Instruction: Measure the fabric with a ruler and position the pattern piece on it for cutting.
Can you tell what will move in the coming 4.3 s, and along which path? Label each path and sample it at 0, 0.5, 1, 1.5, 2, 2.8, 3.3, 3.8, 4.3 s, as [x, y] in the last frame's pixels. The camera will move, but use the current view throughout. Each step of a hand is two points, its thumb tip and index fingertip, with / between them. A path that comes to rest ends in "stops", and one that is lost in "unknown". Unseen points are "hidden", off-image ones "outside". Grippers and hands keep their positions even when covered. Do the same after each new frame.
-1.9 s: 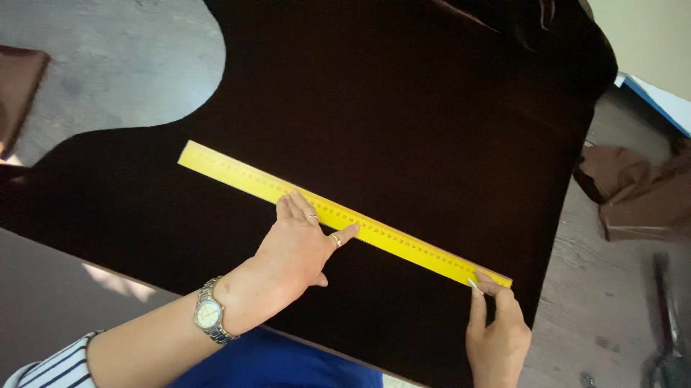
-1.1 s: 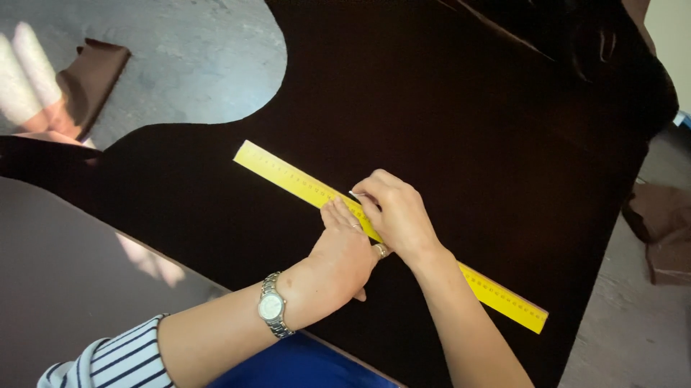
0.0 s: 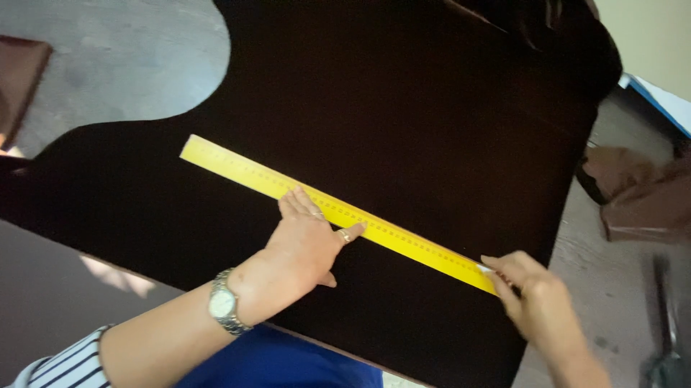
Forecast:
yellow straight ruler: [343, 214] [346, 215] [348, 215] [358, 221] [355, 221] [357, 221] [354, 218] [353, 218] [348, 216]
white tailor's chalk: [485, 268] [494, 299] [500, 298] [530, 306] [532, 306] [511, 305] [496, 300] [505, 289] [427, 236]
left hand: [334, 287]/[364, 221] [332, 279]/[366, 219] [373, 285]/[367, 231] [303, 225]/[296, 190] [303, 238]/[311, 203] [304, 235]/[310, 204] [385, 274]/[395, 246] [440, 294]/[467, 267] [436, 281]/[429, 252]
right hand: [490, 278]/[482, 260] [502, 308]/[500, 301] [505, 308]/[505, 300] [530, 313]/[531, 309] [532, 312]/[534, 310] [513, 310]/[513, 307] [500, 310]/[501, 304] [508, 299]/[510, 291] [431, 239]/[430, 242]

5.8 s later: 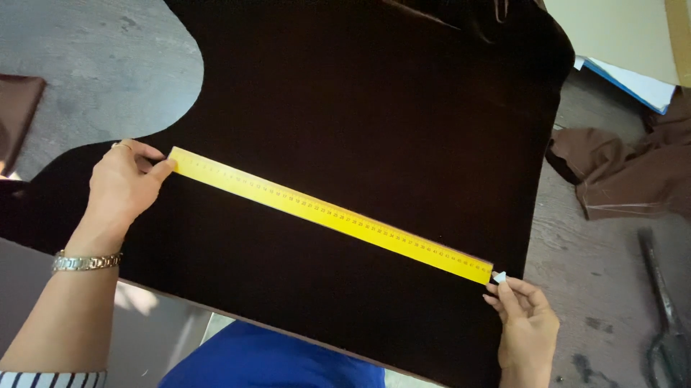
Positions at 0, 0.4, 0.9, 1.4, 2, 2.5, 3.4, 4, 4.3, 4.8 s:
yellow straight ruler: [331, 216] [330, 217] [356, 227] [362, 228] [358, 228] stops
white tailor's chalk: [500, 277] [506, 281] [530, 291] [530, 290] [532, 290] [533, 288] [531, 288] [534, 287] [496, 282] [493, 282]
left hand: [171, 162]/[160, 162] [170, 160]/[165, 167] [199, 169]/[191, 178] [198, 168]/[192, 179] [202, 170]/[195, 178] stops
right hand: [503, 285]/[505, 282] [508, 289]/[509, 285] [533, 298]/[537, 296] [528, 304]/[532, 299] [533, 299]/[538, 300] [535, 297]/[539, 296] [535, 295]/[538, 295] [533, 294]/[540, 291] [498, 289]/[501, 287] [496, 289]/[499, 287]

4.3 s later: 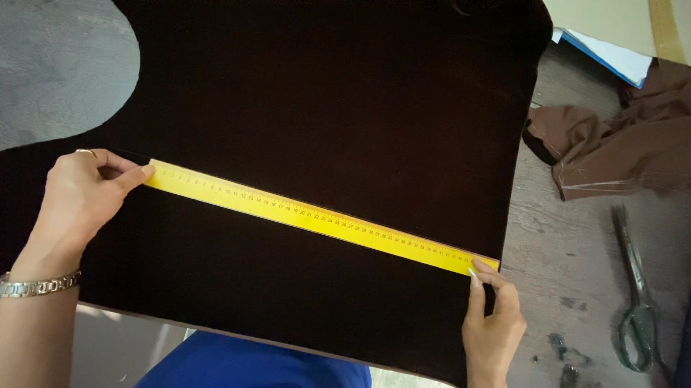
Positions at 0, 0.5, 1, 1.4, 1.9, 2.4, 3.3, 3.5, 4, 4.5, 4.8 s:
yellow straight ruler: [325, 222] [327, 223] [323, 222] [325, 221] [329, 226] [331, 227] [326, 229] [325, 243] outside outside outside
white tailor's chalk: [473, 274] [470, 274] [469, 271] [471, 270] [477, 251] [496, 257] [531, 247] [540, 245] stops
left hand: [151, 169]/[141, 181] [153, 169]/[143, 180] [352, 260]/[364, 254] [442, 302]/[456, 278] [465, 316]/[476, 288] [452, 328]/[480, 296] [338, 238]/[345, 214] [343, 242]/[338, 238] [400, 237]/[413, 217] [531, 248]/[547, 235] [557, 216]/[569, 198]
right hand: [475, 281]/[478, 278] [473, 281]/[476, 279] [474, 280]/[476, 278] [478, 278]/[480, 274] [491, 259]/[487, 257] [512, 269]/[505, 265] [506, 247]/[512, 236] [400, 280]/[413, 245] [596, 289]/[619, 291] [650, 304]/[667, 311] [654, 306]/[661, 310]

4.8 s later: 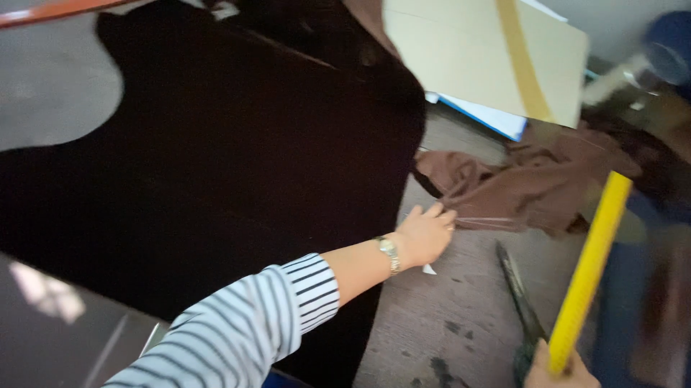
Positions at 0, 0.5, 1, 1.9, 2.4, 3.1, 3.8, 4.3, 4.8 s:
yellow straight ruler: [588, 275] [462, 271] stops
brown chalk-marked fabric pattern piece: [499, 194] [515, 186] [469, 174] [377, 176] [311, 177] [217, 203] [234, 215] [230, 208] [250, 206]
left hand: [436, 242]/[450, 228] [494, 217]/[520, 193] [331, 176]/[344, 163] [263, 144]/[276, 118] [147, 148]/[155, 116] [156, 185]/[159, 171] [149, 193]/[156, 176] [167, 193]/[175, 196] [152, 151]/[161, 155]
right hand: [541, 343]/[552, 350] [537, 200]/[538, 214] [497, 142]/[501, 141] unknown

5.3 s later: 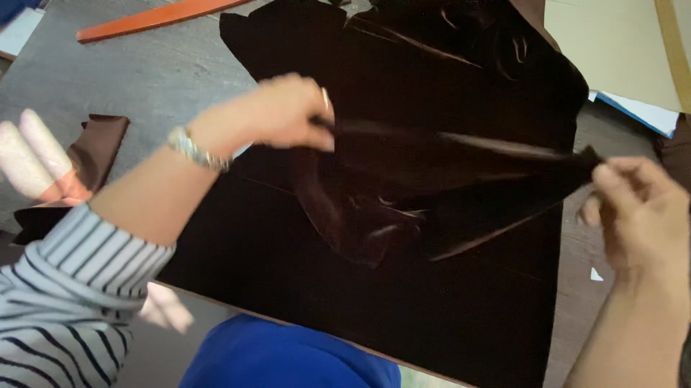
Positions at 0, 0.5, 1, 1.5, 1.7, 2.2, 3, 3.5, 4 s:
brown chalk-marked fabric pattern piece: [432, 183] [504, 105] [396, 193] [399, 196] [399, 191] [400, 192] [389, 205] [398, 203] [386, 214]
left hand: [329, 146]/[332, 133] [224, 52]/[278, 22] [271, 221]/[288, 202] [289, 197]/[301, 182] [293, 196]/[308, 161] [293, 183]/[307, 156] [270, 209]/[281, 200] [274, 197]/[300, 171] [245, 221]/[268, 193]
right hand: [597, 169]/[605, 170] [685, 229]/[682, 236] [484, 280]/[473, 281] [482, 276]/[495, 267] [491, 270]/[498, 257] [497, 247]/[500, 245] [512, 277]/[522, 280] [519, 288]/[526, 258] [517, 298]/[518, 279]

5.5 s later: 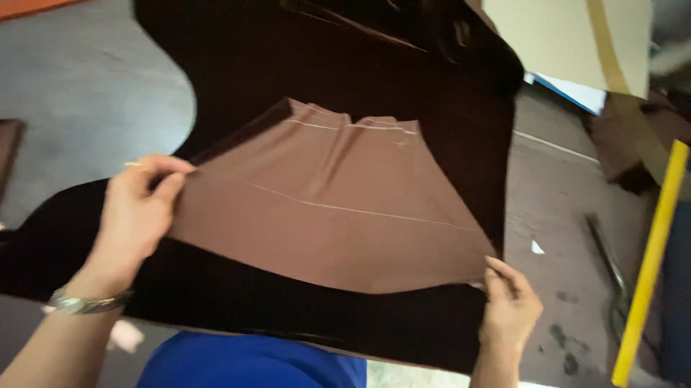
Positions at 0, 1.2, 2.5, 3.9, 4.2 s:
left hand: [177, 176]/[192, 174] [203, 203]/[199, 193] [194, 231]/[199, 228] [194, 235]/[205, 230] [197, 234]/[205, 206]
right hand: [489, 271]/[489, 260] [476, 254]/[485, 255] [425, 299]/[425, 308] [419, 303]/[420, 311] [439, 293]/[439, 301]

